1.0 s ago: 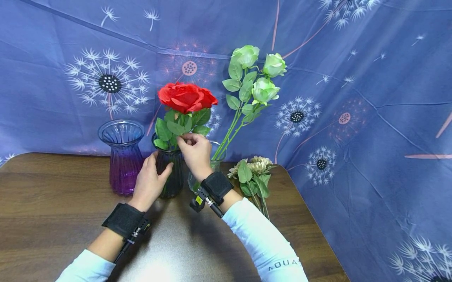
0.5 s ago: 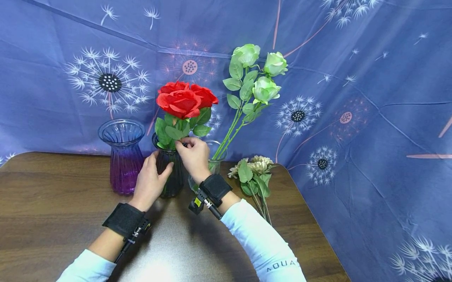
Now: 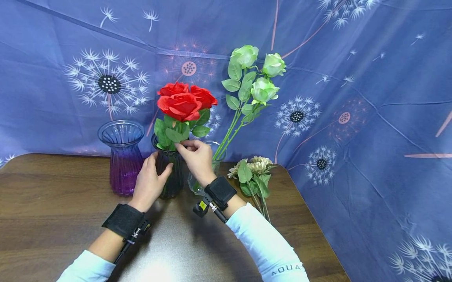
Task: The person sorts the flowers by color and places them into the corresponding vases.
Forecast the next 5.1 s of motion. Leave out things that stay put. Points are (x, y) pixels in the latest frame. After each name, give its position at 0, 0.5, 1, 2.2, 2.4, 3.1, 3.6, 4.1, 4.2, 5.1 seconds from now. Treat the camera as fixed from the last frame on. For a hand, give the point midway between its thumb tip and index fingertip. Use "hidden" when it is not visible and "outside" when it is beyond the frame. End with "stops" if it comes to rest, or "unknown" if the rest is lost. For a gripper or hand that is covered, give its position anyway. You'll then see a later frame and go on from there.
cream sunflower: (260, 165) (260, 165) (260, 165) (260, 165) (260, 165) (260, 165) (261, 165) (273, 154) (277, 148) (284, 74)
left hand: (166, 158) (166, 159) (162, 162) (112, 155) (116, 156) stops
right hand: (180, 145) (200, 149) (239, 160) (275, 200) (275, 203) (270, 208) (272, 205) (280, 194) (281, 190) (263, 142)

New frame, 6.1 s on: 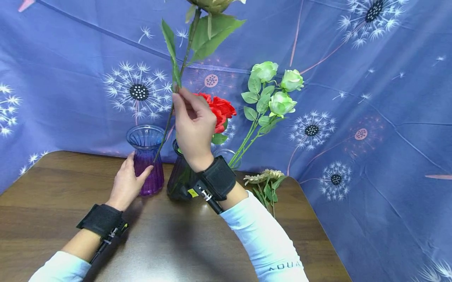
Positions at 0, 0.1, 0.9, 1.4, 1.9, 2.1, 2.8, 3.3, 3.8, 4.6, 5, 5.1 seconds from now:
cream sunflower: (201, 17) (199, 18) (183, 14) (171, 32) (165, 59) (162, 68) (162, 88) (157, 101) (165, 101) stops
right hand: (177, 92) (175, 88) (163, 85) (160, 101) (157, 117) (155, 123) (152, 137) (152, 137) (154, 136) (178, 136) (227, 137) (238, 139)

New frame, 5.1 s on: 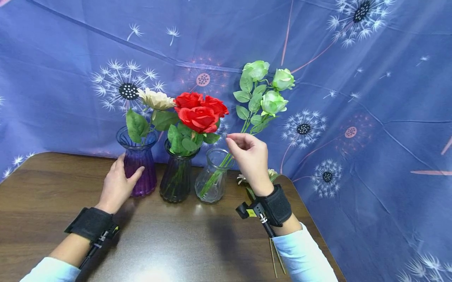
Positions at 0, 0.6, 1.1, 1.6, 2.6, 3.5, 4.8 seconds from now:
cream sunflower: (248, 177) (248, 177) (248, 177) (248, 177) (250, 176) (271, 158) (262, 121)
right hand: (230, 138) (271, 163) (274, 193) (269, 205) (267, 209) (282, 196) (264, 172)

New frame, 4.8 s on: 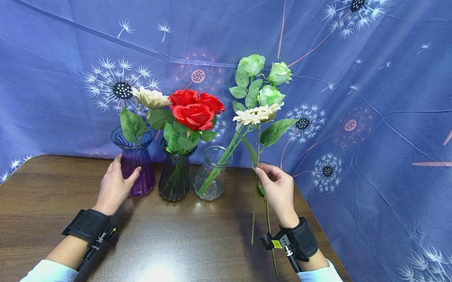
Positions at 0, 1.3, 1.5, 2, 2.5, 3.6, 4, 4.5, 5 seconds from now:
cream sunflower: (257, 117) (176, 72) (168, 61) (157, 31) (165, 7) (175, 14) (168, 18) (160, 37) (162, 60)
right hand: (262, 169) (190, 140) (179, 132) (164, 108) (158, 81) (159, 71) (156, 79) (153, 94) (151, 108)

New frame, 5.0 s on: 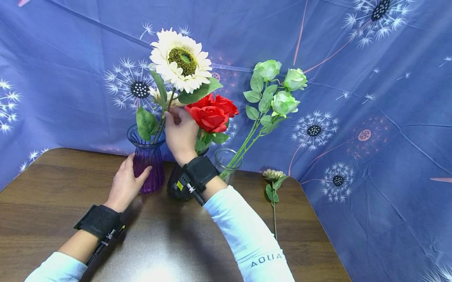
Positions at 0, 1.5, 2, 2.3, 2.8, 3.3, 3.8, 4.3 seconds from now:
cream sunflower: (181, 62) (180, 92) (166, 101) (149, 105) (126, 121) stops
right hand: (168, 109) (165, 126) (165, 131) (169, 136) (165, 134) (184, 143) (243, 144) (275, 167)

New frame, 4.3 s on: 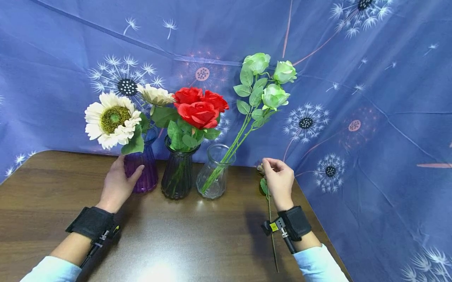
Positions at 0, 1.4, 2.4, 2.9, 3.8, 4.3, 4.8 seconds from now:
cream sunflower: (261, 168) (261, 168) (266, 166) (271, 166) (290, 124) (294, 94) (263, 55)
right hand: (268, 160) (275, 201) (269, 200) (274, 203) (278, 169) (275, 149) (244, 127)

